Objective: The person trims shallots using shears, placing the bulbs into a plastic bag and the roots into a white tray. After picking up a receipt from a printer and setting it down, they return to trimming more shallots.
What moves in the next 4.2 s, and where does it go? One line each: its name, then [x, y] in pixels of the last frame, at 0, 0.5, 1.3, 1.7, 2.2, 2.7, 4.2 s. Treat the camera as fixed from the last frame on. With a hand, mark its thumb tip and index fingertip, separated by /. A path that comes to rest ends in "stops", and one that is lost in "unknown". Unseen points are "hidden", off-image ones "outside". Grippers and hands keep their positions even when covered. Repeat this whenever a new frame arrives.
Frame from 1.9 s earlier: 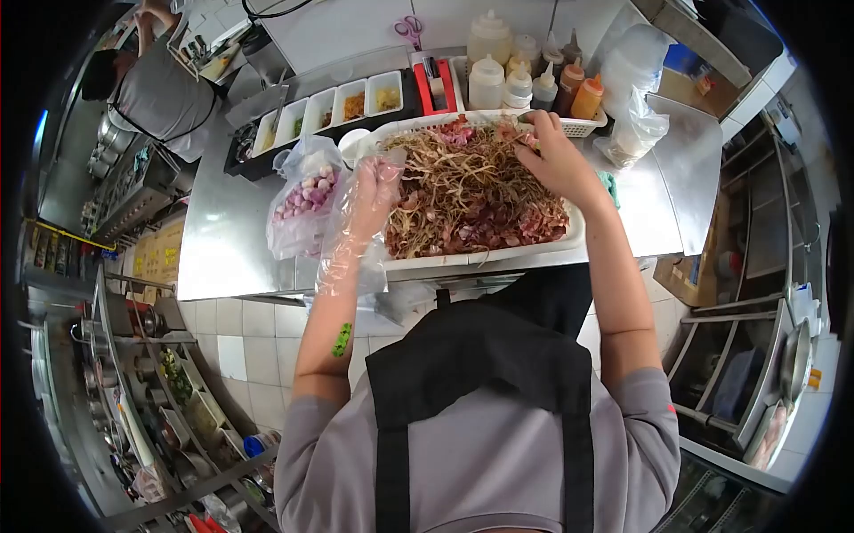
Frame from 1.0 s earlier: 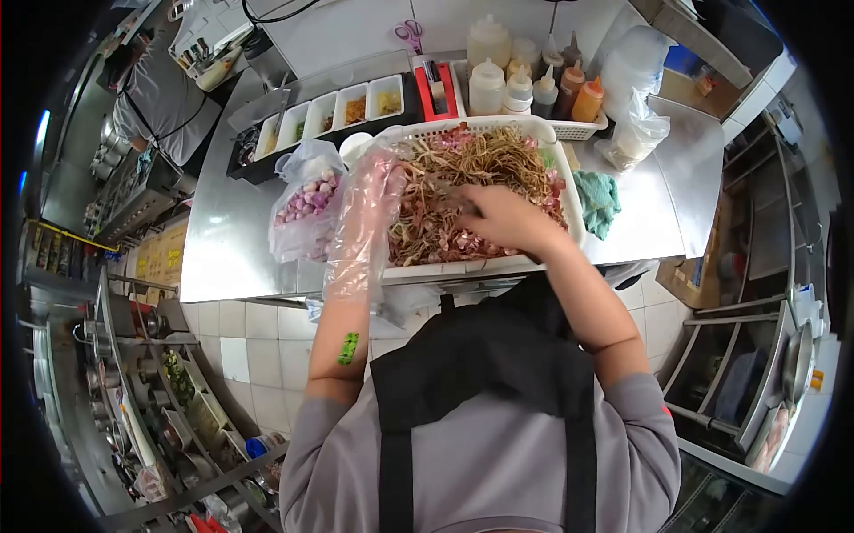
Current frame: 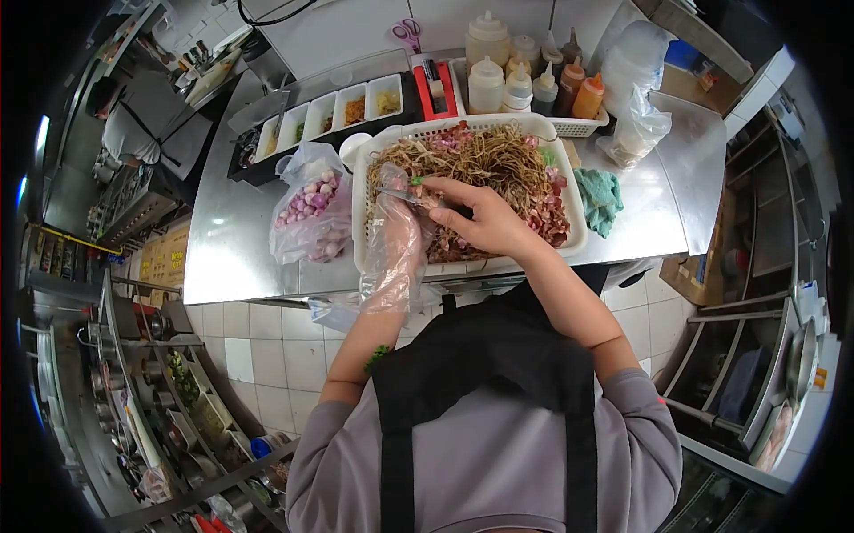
small black-handled knife: [416, 201] [417, 199] [406, 194] [424, 184] [439, 163] [456, 164] [446, 174]
single shallot bulb: [403, 188] [403, 186] [396, 182] [413, 186] [425, 169] [413, 178] [412, 173]
left hand: [390, 182]/[418, 182] [387, 181]/[414, 181] [384, 178]/[402, 171] [400, 184]/[420, 181] [413, 172]/[414, 165] [393, 179]/[408, 172] [393, 191]/[402, 178]
right hand: [434, 215]/[424, 182] [434, 213]/[426, 182] [426, 215]/[417, 179] [424, 202]/[421, 175] [454, 180]/[446, 167] [459, 179]/[461, 158] [446, 192]/[440, 168]

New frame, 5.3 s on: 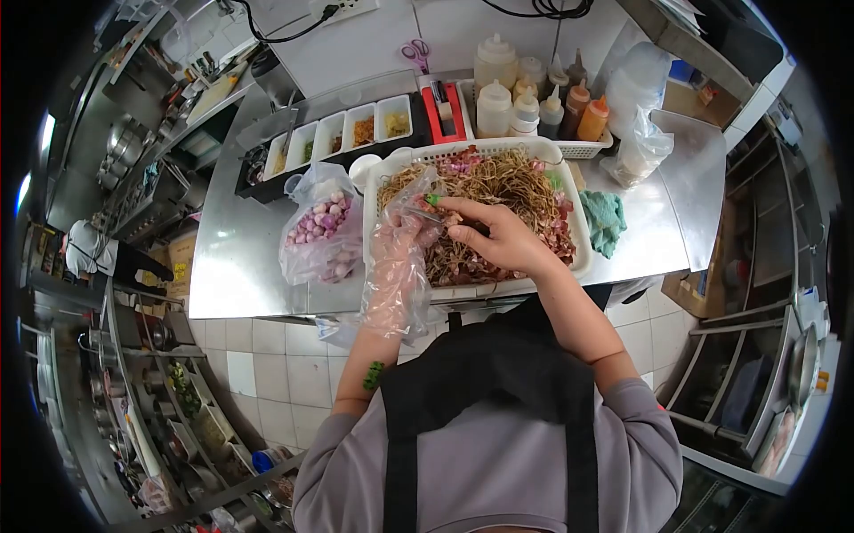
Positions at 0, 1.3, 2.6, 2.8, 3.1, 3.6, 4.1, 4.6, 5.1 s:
small black-handled knife: [435, 219] [451, 205] [432, 218] [424, 205] [445, 200] [429, 204] [433, 216] [450, 198] [432, 217]
left hand: [416, 215]/[416, 198] [436, 216]/[437, 206] [419, 215]/[414, 198] [428, 222]/[424, 206] [419, 214]/[410, 192] [426, 219]/[420, 202] [417, 218]/[407, 201] stops
right hand: [452, 233]/[438, 205] [447, 215]/[453, 207] [448, 231]/[437, 201] [445, 223]/[440, 200] [453, 218]/[448, 192] [450, 220]/[441, 197] [447, 229]/[436, 205] [458, 217]/[448, 200] [449, 230]/[438, 203]

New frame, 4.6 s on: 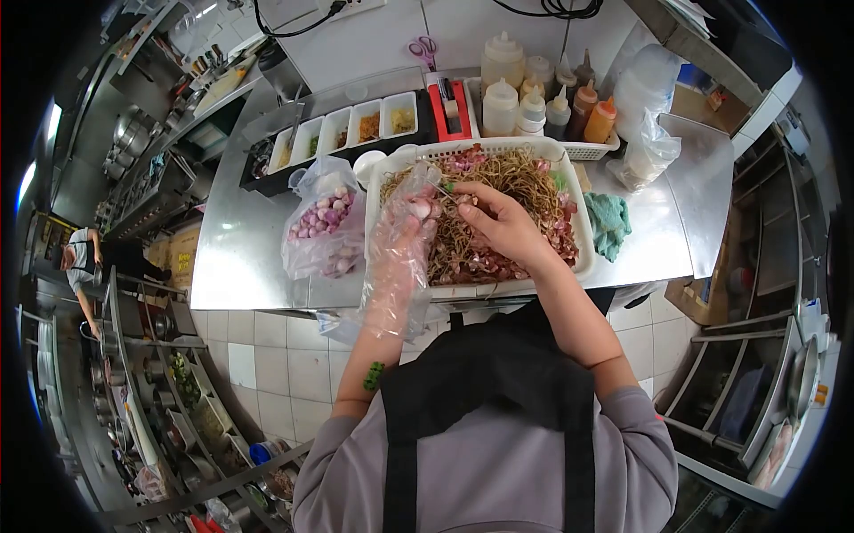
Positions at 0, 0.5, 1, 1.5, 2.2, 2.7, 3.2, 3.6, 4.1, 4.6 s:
small black-handled knife: [452, 196] [433, 214] [453, 195] [443, 208] [427, 212] [441, 198] [422, 213] [440, 200] [428, 213] [439, 199]
right hand: [459, 215]/[450, 198] [450, 228]/[439, 201] [460, 213]/[456, 191] [450, 224]/[443, 202] [445, 228]/[439, 202] [451, 214]/[444, 202] [439, 227]/[430, 197] [448, 215]/[441, 196] [445, 231]/[434, 199] [448, 213]/[441, 192]

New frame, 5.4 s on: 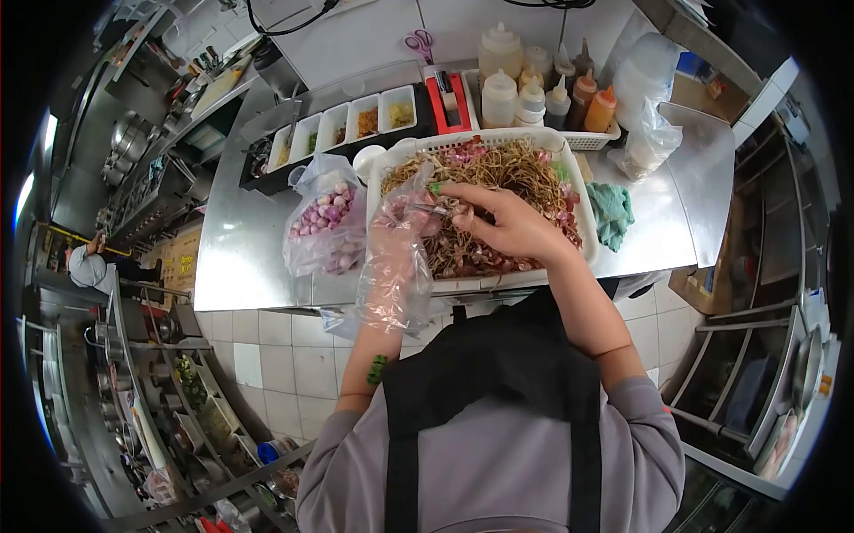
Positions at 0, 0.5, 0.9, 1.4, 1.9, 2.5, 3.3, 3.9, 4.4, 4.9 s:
small black-handled knife: [436, 209] [454, 194] [455, 179] [439, 208] [455, 190] [438, 208] [438, 206] [450, 206] [450, 195] [442, 208]
left hand: [425, 208]/[418, 194] [429, 205]/[425, 190] [416, 205]/[420, 190] [412, 205]/[414, 190] [415, 206]/[418, 189] [409, 207]/[407, 188] [409, 207]/[404, 188] [406, 212]/[402, 188] [412, 213]/[405, 192] [423, 215]/[413, 192]
right hand: [460, 217]/[443, 191] [460, 210]/[448, 195] [466, 196]/[461, 174] [449, 227]/[440, 200] [460, 201]/[452, 183] [453, 223]/[437, 201] [448, 223]/[435, 199] [457, 219]/[446, 185] [456, 208]/[447, 185] [456, 224]/[443, 199]

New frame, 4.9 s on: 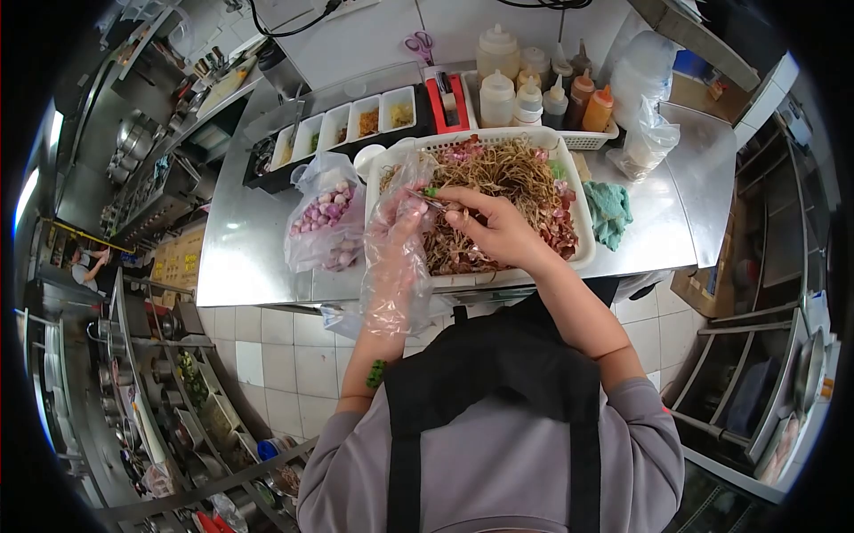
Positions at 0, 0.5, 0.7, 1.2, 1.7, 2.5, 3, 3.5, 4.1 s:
small black-handled knife: [435, 203] [434, 206] [438, 203] [433, 212] [449, 196] [440, 203] [413, 202] [444, 195] [440, 205]
single shallot bulb: [416, 199] [413, 198] [422, 205] [414, 198] [419, 200] [395, 191] [402, 200] [406, 203] [416, 208]
left hand: [416, 210]/[408, 188] [412, 210]/[410, 187] [419, 214]/[418, 192] [413, 206]/[415, 193] [414, 205]/[415, 186] [384, 199]/[391, 177] [401, 207]/[404, 188] [401, 214]/[404, 190] [417, 213]/[411, 192]

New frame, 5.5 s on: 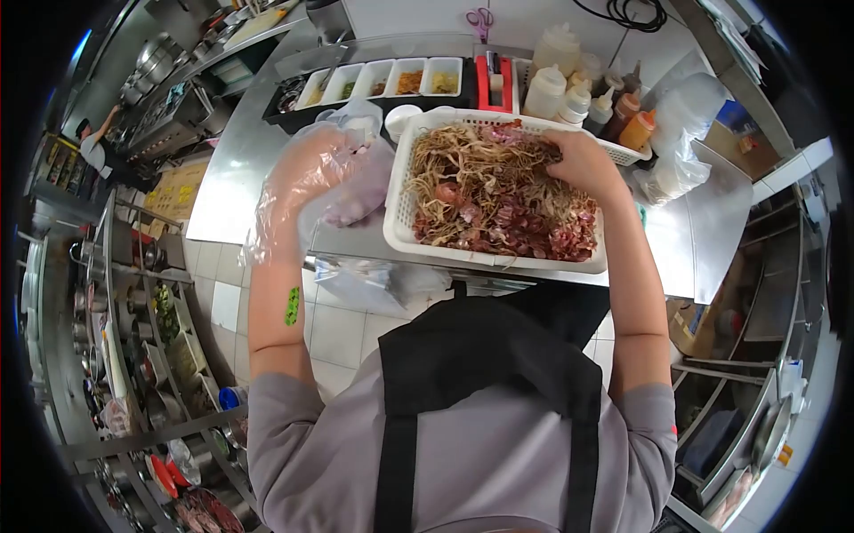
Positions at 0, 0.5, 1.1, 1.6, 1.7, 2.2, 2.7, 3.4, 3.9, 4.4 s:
small black-handled knife: hidden [614, 109] [568, 131] [541, 116] [536, 113] [511, 102] [647, 188] [642, 240] [642, 240] hidden
tangle of dried shallot stalks: [491, 171] [542, 106] [496, 134] [458, 92] [457, 89] [457, 92] [431, 118] [499, 185] [469, 145] [470, 142]
bunch of unpeeled shallots with stalks: hidden [550, 184] [550, 184] [549, 145] [561, 137] [530, 157] stops
left hand: [362, 160]/[353, 154] [453, 197]/[457, 182] [480, 112]/[496, 115] [437, 129]/[438, 118] [440, 142]/[441, 114] [453, 110]/[468, 107] [419, 159]/[414, 139] [483, 210]/[473, 212] [448, 171]/[452, 168] [460, 168]/[464, 158]
right hand: [552, 170]/[548, 136] [592, 131]/[593, 98] [533, 148]/[550, 117] [552, 144]/[567, 120] [560, 124]/[575, 101] [491, 132]/[500, 99] [640, 197]/[645, 197] [527, 254]/[569, 214] [528, 236]/[521, 222] [566, 165]/[550, 147]

